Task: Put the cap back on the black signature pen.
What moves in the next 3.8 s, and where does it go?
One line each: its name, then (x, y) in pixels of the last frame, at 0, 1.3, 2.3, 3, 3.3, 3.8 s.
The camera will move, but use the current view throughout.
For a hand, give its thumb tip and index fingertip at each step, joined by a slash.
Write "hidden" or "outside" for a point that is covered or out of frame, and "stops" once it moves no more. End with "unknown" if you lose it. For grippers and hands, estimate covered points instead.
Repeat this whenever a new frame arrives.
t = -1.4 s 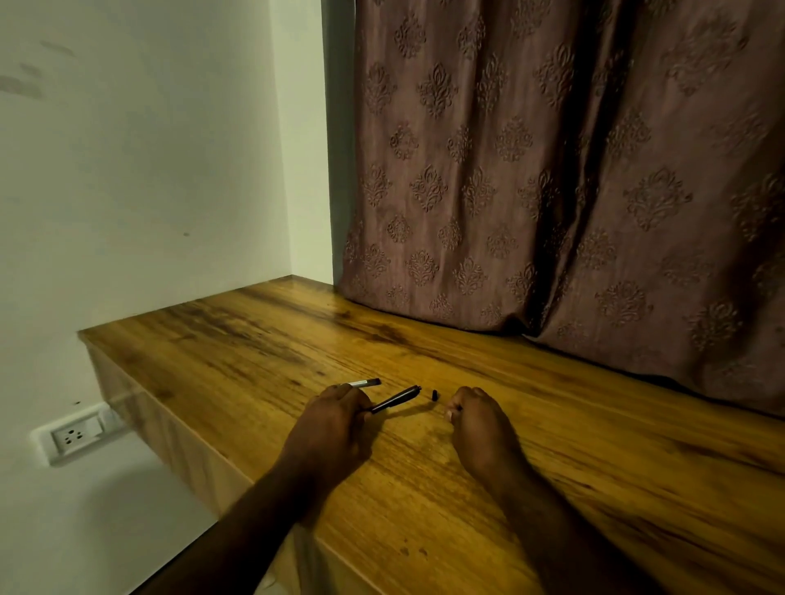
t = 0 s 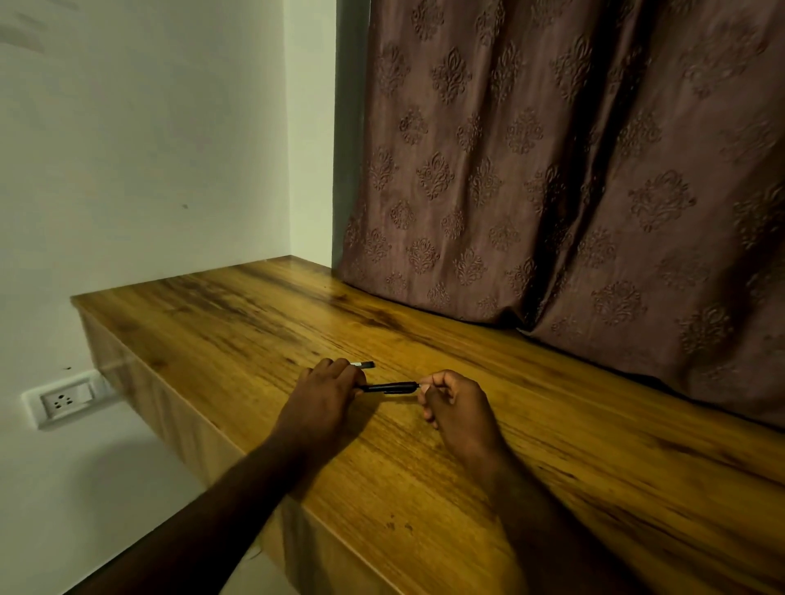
right hand: (428, 384)/(416, 383) (443, 379)/(441, 381) (424, 376)/(424, 370) (419, 379)/(416, 376) (416, 374)/(414, 382) (421, 366)/(416, 383)

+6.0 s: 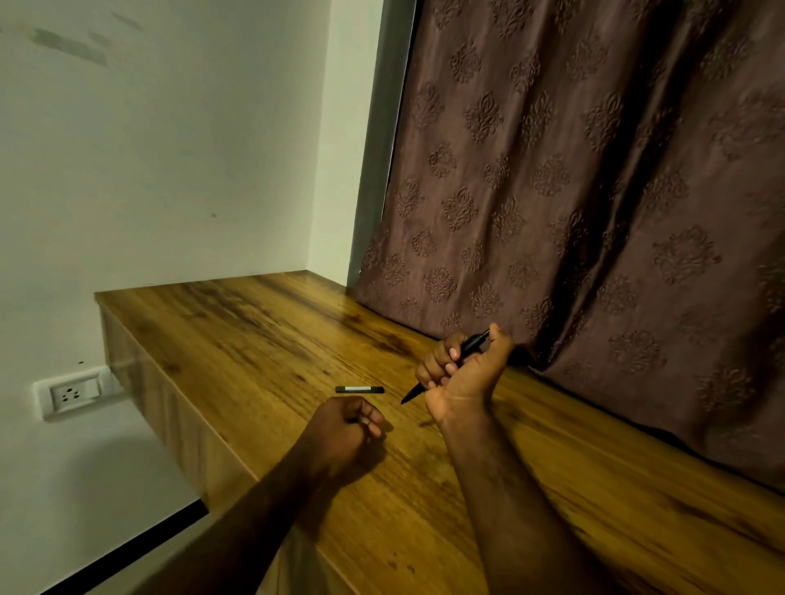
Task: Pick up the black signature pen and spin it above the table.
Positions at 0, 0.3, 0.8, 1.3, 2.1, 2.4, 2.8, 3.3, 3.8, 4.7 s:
right hand: (491, 324)/(453, 348) (489, 322)/(455, 353) (485, 321)/(451, 353) (480, 316)/(449, 352) (478, 314)/(445, 350) (477, 316)/(446, 351) stops

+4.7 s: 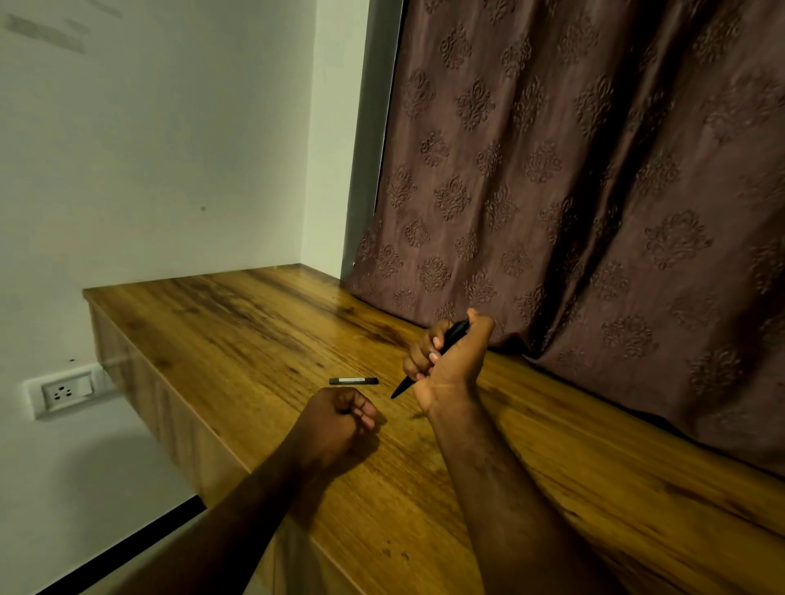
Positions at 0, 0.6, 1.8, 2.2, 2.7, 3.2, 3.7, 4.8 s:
black signature pen: (432, 358) (431, 359) (434, 361) (435, 356) (416, 362) (439, 376) (431, 379) (440, 372)
right hand: (467, 309)/(438, 343) (468, 309)/(438, 344) (470, 311)/(442, 346) (476, 308)/(435, 336) (425, 334)/(448, 308) (454, 345)/(473, 328) (443, 346)/(459, 328) (447, 356)/(481, 342)

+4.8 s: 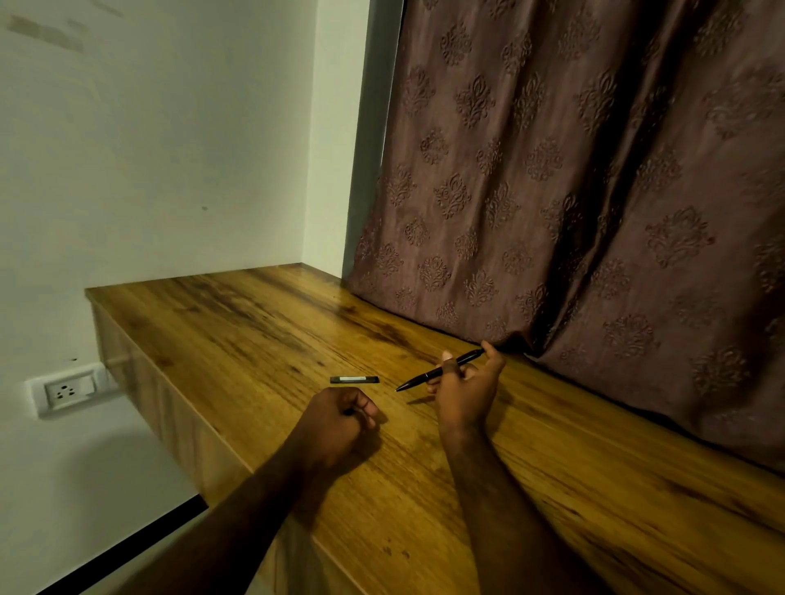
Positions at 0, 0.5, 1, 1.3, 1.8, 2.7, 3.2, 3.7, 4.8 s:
black signature pen: (440, 371) (438, 372) (438, 367) (436, 369) (434, 368) (428, 369) (425, 365) (424, 366) (418, 370)
right hand: (447, 355)/(482, 341) (444, 354)/(482, 339) (446, 350)/(480, 333) (442, 351)/(476, 335) (440, 349)/(474, 330) (433, 350)/(468, 330) (426, 346)/(456, 322) (425, 347)/(455, 315) (423, 349)/(452, 326)

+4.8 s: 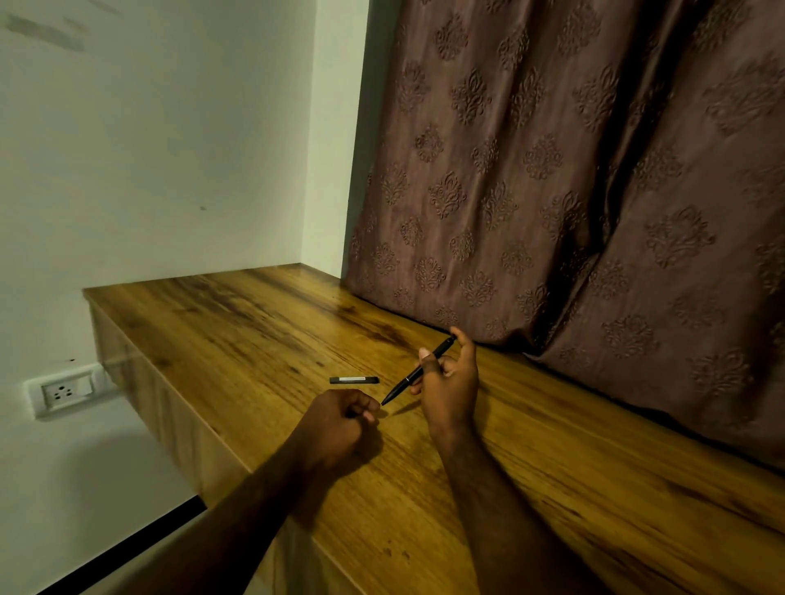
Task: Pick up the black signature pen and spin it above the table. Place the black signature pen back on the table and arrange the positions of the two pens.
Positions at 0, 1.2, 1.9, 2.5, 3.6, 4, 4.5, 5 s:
black signature pen: (418, 371) (417, 370) (431, 370) (415, 378) (417, 367) (409, 367) (399, 367) (371, 376)
left hand: (369, 428)/(381, 421) (370, 437)/(384, 422) (356, 422)/(373, 419) (367, 428)/(376, 417) (361, 436)/(378, 423) (365, 430)/(377, 423) (358, 413)/(368, 417) (317, 382)/(319, 392)
right hand: (423, 349)/(452, 326) (420, 349)/(450, 325) (438, 352)/(470, 328) (415, 355)/(442, 321) (421, 346)/(449, 315) (413, 347)/(437, 317) (398, 351)/(431, 323) (408, 377)/(409, 373)

